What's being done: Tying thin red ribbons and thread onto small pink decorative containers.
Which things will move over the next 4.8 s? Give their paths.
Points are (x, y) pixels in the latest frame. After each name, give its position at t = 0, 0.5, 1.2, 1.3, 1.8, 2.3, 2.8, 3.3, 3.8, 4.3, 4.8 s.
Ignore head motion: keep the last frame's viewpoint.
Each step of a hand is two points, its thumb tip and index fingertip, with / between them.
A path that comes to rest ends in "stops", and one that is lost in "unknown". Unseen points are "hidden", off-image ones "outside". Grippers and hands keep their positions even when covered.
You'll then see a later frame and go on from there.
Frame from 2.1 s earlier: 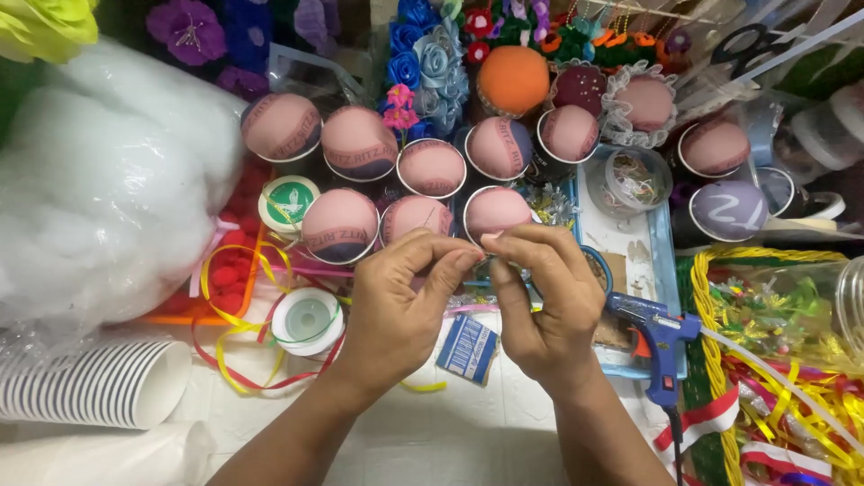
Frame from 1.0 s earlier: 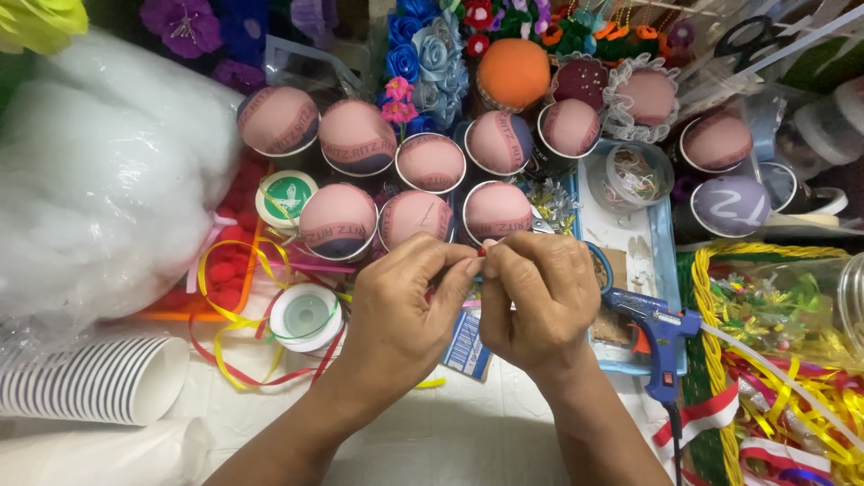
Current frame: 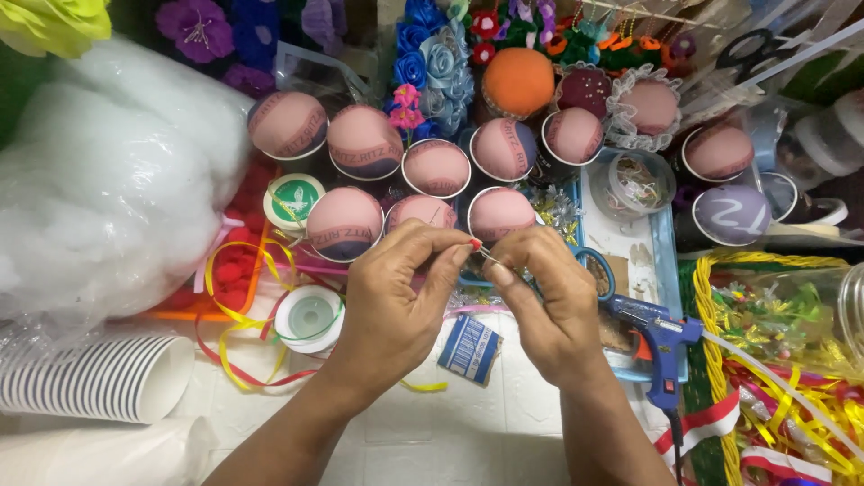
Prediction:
short thin red ribbon: (475, 244) (487, 257) (494, 265) (494, 266) (487, 261) (480, 255) (492, 262) (491, 261) (475, 249) (488, 260) (491, 264)
sewing needle with pale thread: (489, 257) (509, 256) hidden hidden hidden hidden hidden hidden hidden hidden hidden
left hand: (460, 246)/(472, 247) (477, 258)/(484, 257) (484, 271)/(494, 267) (487, 274)/(491, 270) (476, 269)/(485, 264) (468, 261)/(481, 258) (482, 268)/(486, 270) (480, 272)/(487, 266) (467, 253)/(475, 260) (477, 263)/(487, 261) (478, 268)/(487, 263)
right hand: (498, 267)/(498, 279) (528, 262)/(516, 243) (508, 266)/(506, 265) (507, 266)/(505, 265) (500, 261)/(491, 258) (495, 263)/(488, 256) (498, 266)/(498, 267) (507, 261)/(499, 268) (495, 259)/(482, 248) (495, 264)/(494, 255) (503, 265)/(498, 264)

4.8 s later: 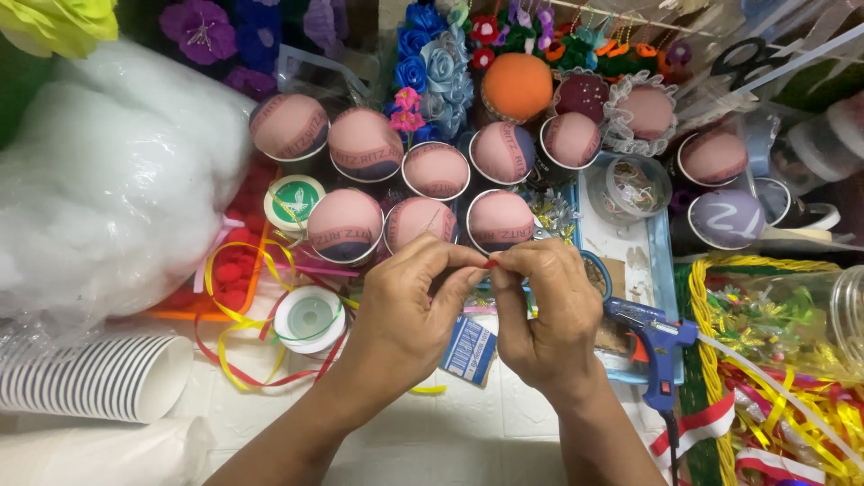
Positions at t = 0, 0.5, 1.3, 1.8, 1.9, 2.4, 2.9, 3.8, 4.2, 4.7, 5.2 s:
short thin red ribbon: (490, 265) (486, 267) (412, 288) (407, 314) (406, 320) (392, 378) (435, 373) (438, 354) (460, 301) (467, 288) (465, 280)
sewing needle with pale thread: hidden hidden (477, 251) (482, 292) (480, 296) (541, 338) (465, 348) (467, 327) (532, 298) (514, 271) (479, 257)
left hand: (478, 269)/(486, 264) (478, 275)/(487, 272) (477, 267)/(481, 265) (449, 261)/(466, 264) (426, 253)/(433, 268) (420, 294)/(425, 301) (439, 332)/(448, 336) (441, 315)/(448, 316) (458, 272)/(466, 275) (466, 265)/(470, 270) (463, 261)/(473, 262)
right hand: (502, 266)/(497, 265) (503, 264)/(493, 268) (505, 284)/(488, 233) (515, 329)/(503, 344) (537, 348)/(523, 359) (622, 363)/(598, 351) (543, 302)/(499, 292) (479, 337)/(471, 339) (555, 290)/(541, 295) (534, 291)/(531, 287) (509, 289)/(504, 286)

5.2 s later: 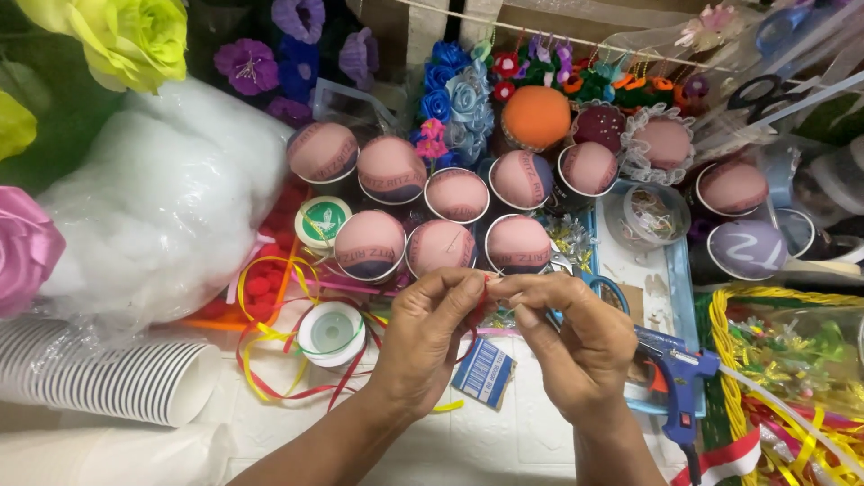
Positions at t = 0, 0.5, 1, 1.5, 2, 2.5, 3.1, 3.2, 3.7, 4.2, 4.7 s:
short thin red ribbon: (481, 300) (477, 304) (473, 308) (469, 312) (474, 316) (476, 317) (478, 317) (478, 316) (477, 322) (478, 317) (481, 310)
sewing needle with pale thread: (494, 278) (495, 285) (502, 294) (563, 303) (524, 309) (497, 305) (500, 295) (500, 294) (499, 293) (498, 291) (499, 286)
right hand: (523, 310)/(518, 306) (517, 311)/(513, 309) (519, 310)/(508, 313) (713, 266)/(704, 263) (542, 313)/(541, 316) (514, 310)/(507, 313) (514, 306)/(507, 311) (511, 307)/(506, 311) (513, 306)/(508, 312) (507, 301)/(507, 304) (505, 297)/(510, 284)

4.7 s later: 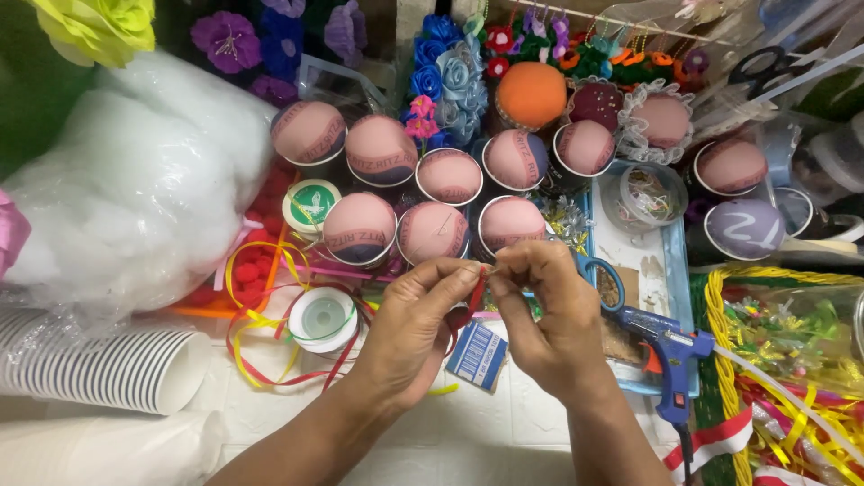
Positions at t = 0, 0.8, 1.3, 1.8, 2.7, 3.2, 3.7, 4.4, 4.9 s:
short thin red ribbon: (474, 294) (456, 282) (445, 274) (442, 268) (476, 300) stops
sewing needle with pale thread: (491, 269) (510, 295) (636, 325) (592, 312) (495, 286) (496, 285) (492, 281) stops
left hand: (473, 273)/(480, 270) (476, 269)/(482, 270) (444, 248)/(450, 246) (435, 244)/(442, 251) (473, 277)/(484, 284) (474, 277)/(487, 285) (474, 278)/(485, 283) (469, 276)/(477, 275) (472, 282)/(478, 281)
right hand: (498, 280)/(503, 267) (581, 308)/(577, 301) (851, 406)/(840, 427) unknown

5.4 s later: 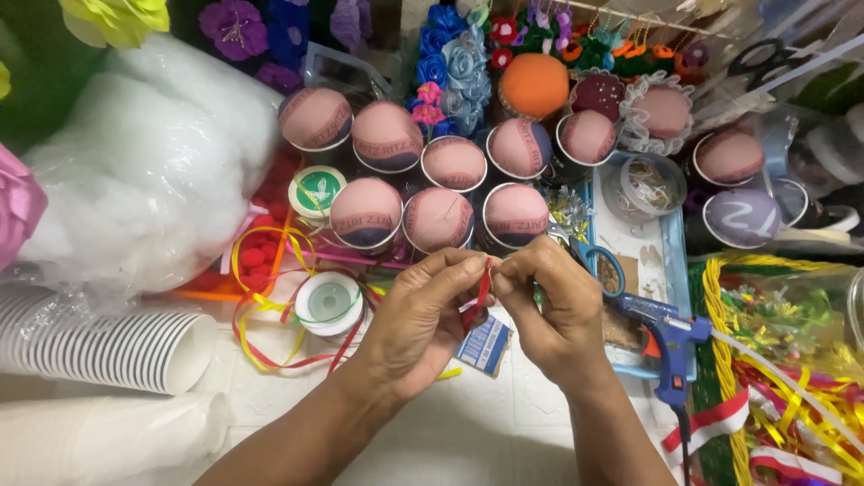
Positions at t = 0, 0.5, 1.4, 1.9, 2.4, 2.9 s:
short thin red ribbon: (482, 290) (489, 349) stops
sewing needle with pale thread: (493, 263) (499, 331) (497, 337) stops
left hand: (483, 263)/(490, 260) (497, 324)/(499, 324) (490, 329)/(491, 332) (488, 332)/(488, 339) stops
right hand: (499, 274)/(496, 281) (501, 339)/(502, 342) (499, 338)/(497, 341) (499, 341)/(497, 343) (499, 343)/(498, 343) (500, 343)/(497, 327)

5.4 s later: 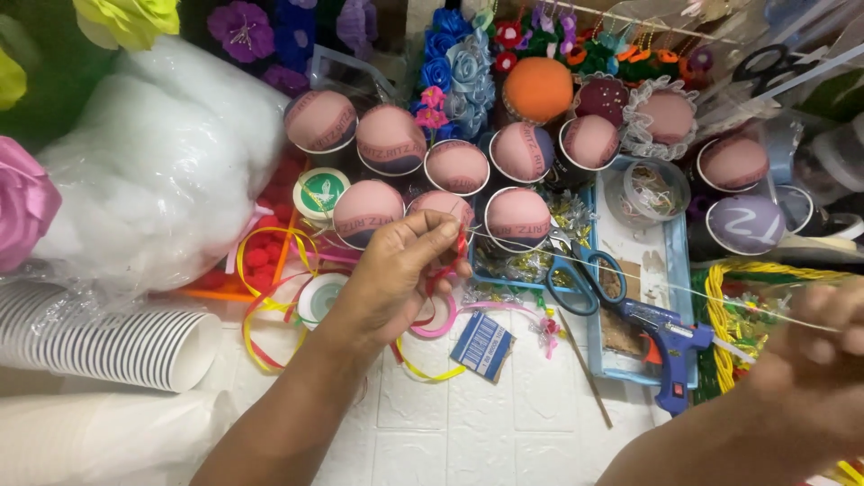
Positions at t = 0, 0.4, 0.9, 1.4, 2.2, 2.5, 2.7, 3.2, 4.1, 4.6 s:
short thin red ribbon: (459, 247) (470, 263) (478, 270) (480, 268) (479, 267) (479, 268) (483, 264) (486, 259) (486, 360) (477, 353)
sewing needle with pale thread: (648, 279) (507, 251) (505, 258) (497, 255) (493, 251) (493, 252) (494, 252) (494, 250) (496, 349) (493, 347)
left hand: (457, 226)/(457, 237) (469, 240)/(476, 249) (477, 249)/(476, 262) (479, 248)/(475, 258) (475, 243)/(471, 254) (477, 245)/(471, 255) (479, 245)/(473, 256) (476, 250)/(483, 248) (484, 345)/(489, 343) (476, 339)/(478, 343)
right hand: (860, 338)/(859, 358) (535, 254)/(518, 251) (529, 262)/(519, 262) (514, 256)/(504, 259) (512, 256)/(501, 260) (512, 253)/(503, 259) (510, 254)/(501, 259) (507, 257)/(498, 259) (506, 350)/(495, 358) (506, 350)/(493, 352)

